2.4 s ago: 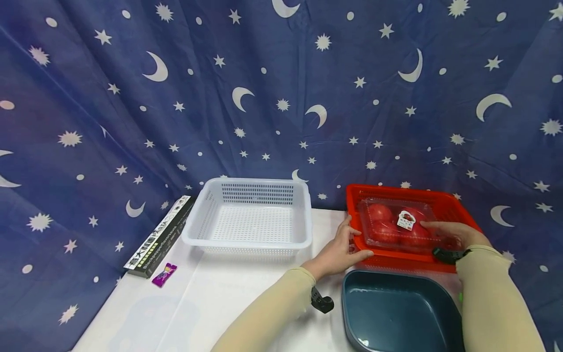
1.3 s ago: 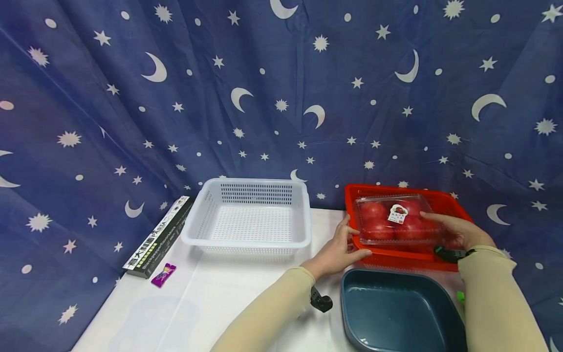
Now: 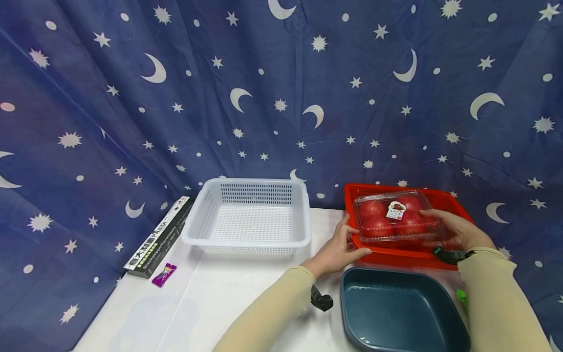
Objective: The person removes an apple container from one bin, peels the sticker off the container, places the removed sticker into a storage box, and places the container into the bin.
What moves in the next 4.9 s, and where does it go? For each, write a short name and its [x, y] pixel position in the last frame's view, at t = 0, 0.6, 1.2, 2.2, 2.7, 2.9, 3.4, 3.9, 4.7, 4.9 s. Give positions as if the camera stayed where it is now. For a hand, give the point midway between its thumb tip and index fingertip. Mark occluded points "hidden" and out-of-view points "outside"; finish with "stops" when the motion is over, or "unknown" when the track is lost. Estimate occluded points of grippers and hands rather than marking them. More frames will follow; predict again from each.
clear plastic container of red apples: [394, 217] [395, 216] [404, 209] [414, 201] [403, 201] [391, 203] [366, 212] [350, 219] [330, 235] [323, 244]
white sticker with red fruit picture: [396, 210] [396, 209] [406, 201] [421, 192] [411, 192] [399, 193] [373, 202] [356, 211] [336, 228] [329, 237]
left hand: [363, 243] [363, 242] [363, 241] [354, 223] [344, 206] [338, 201] [322, 201] [311, 211] [289, 227] [281, 235]
right hand: [423, 215] [424, 212] [436, 204] [446, 201] [438, 200] [427, 201] [401, 208] [385, 214] [367, 231] [360, 239]

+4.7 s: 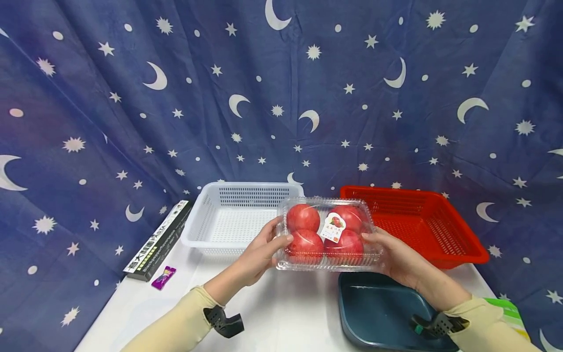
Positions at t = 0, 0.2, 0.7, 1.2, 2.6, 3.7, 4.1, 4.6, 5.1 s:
clear plastic container of red apples: [326, 235] [320, 243] [303, 258] [285, 279] [266, 303] stops
white sticker with red fruit picture: [333, 228] [326, 236] [310, 252] [291, 271] [270, 298] stops
left hand: [287, 227] [279, 235] [261, 251] [241, 270] [225, 293] [224, 291] [222, 289] [226, 296] [232, 302]
right hand: [362, 230] [356, 238] [342, 252] [325, 269] [300, 305] [300, 299] [301, 299] [303, 299] [309, 279]

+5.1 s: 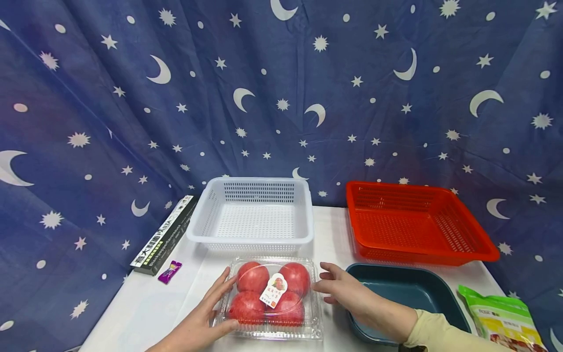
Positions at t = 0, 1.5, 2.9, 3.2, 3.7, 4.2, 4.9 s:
right hand: [314, 275] [277, 274] stops

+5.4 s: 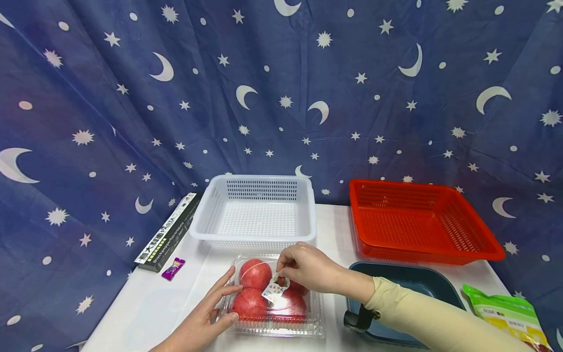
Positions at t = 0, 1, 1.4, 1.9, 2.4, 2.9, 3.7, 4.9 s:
white sticker with red fruit picture: [276, 287] [319, 260] [345, 263] [371, 275] [380, 298] [382, 302] stops
right hand: [278, 274] [323, 247] [348, 250] [372, 261] [378, 282] [381, 288] [379, 293] [370, 273]

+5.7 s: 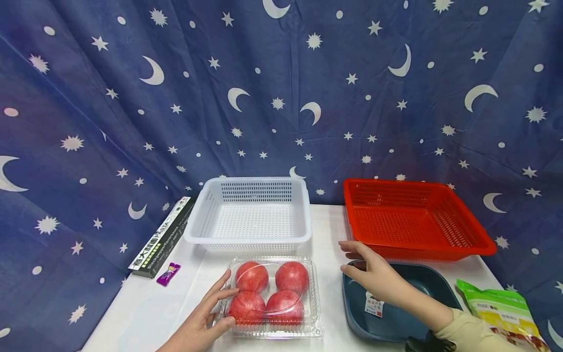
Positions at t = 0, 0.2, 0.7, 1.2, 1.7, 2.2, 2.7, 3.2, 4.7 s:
right hand: [338, 256] [330, 257] [312, 264] [306, 271] [309, 280] [306, 289] [300, 288] stops

